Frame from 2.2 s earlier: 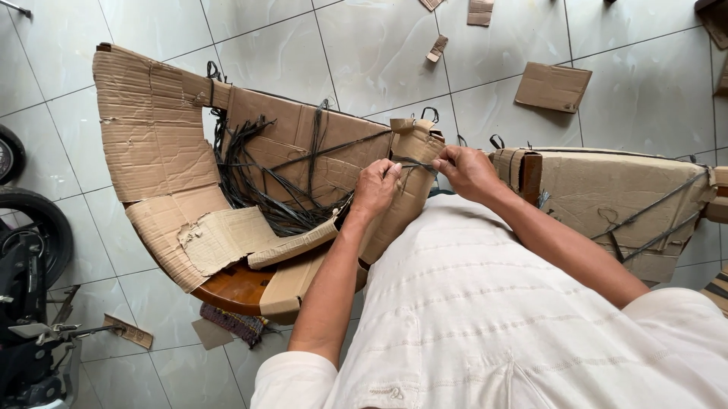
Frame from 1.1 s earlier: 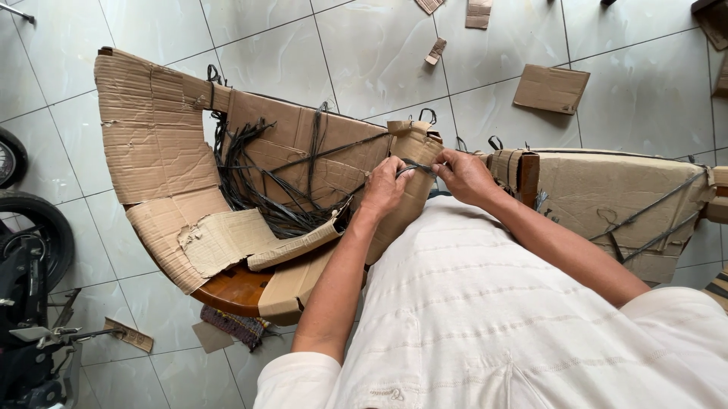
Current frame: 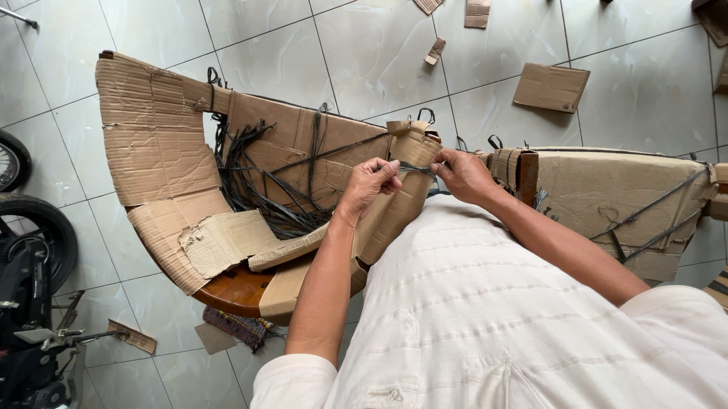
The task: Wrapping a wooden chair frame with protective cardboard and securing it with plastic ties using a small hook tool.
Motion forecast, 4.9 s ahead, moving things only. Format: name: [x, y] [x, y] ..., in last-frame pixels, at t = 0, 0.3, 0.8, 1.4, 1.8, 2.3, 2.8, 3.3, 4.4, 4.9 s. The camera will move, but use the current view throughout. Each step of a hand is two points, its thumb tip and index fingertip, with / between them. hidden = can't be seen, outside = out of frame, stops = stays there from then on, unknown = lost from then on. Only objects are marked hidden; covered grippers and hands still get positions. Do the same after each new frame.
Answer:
black plastic tie: [416, 169] [414, 168] [413, 171] [423, 169] [423, 170] [420, 170] [422, 167] [435, 169] [415, 154] [419, 151]
left hand: [400, 162]/[396, 171] [402, 167]/[395, 178] [394, 179]/[400, 182] [402, 152]/[413, 159] [410, 163]/[411, 159] [399, 166]/[404, 161] [398, 171]/[393, 178] [427, 153]/[428, 163] [427, 160]/[428, 160] [418, 154]/[418, 158]
right hand: [434, 166]/[432, 168] [434, 166]/[431, 167] [434, 165]/[432, 166] [438, 163]/[436, 166] [443, 166]/[442, 171] [449, 165]/[449, 171] [452, 165]/[451, 170] [468, 166]/[467, 173] [426, 154]/[417, 150] [431, 159]/[427, 159]

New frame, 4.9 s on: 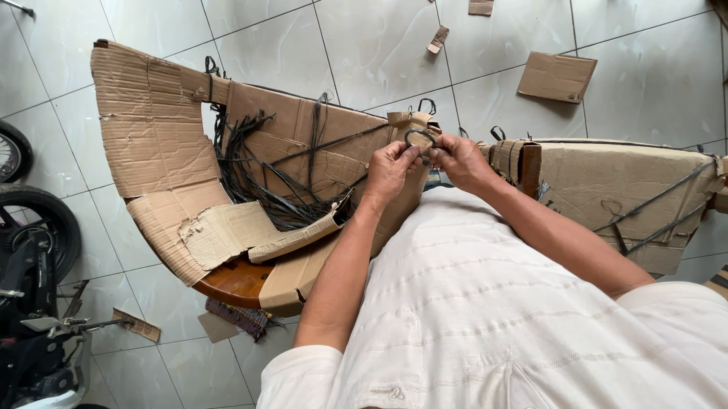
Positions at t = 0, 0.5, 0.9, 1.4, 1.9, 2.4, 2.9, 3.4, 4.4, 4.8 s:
left hand: [418, 146]/[418, 151] [415, 142]/[417, 153] [409, 140]/[416, 150] [414, 159]/[402, 139] [407, 158]/[402, 140] [410, 162]/[413, 157] [416, 161]/[413, 162] [406, 165]/[404, 168] [501, 230]/[497, 259] [453, 337]/[460, 348]
right hand: [432, 151]/[427, 151] [423, 150]/[421, 150] [420, 152]/[421, 151] [418, 151]/[414, 149] [417, 158]/[418, 156] [420, 152]/[419, 158] [420, 151]/[419, 155] [434, 142]/[438, 148] [456, 139]/[453, 139] [453, 151]/[450, 150]

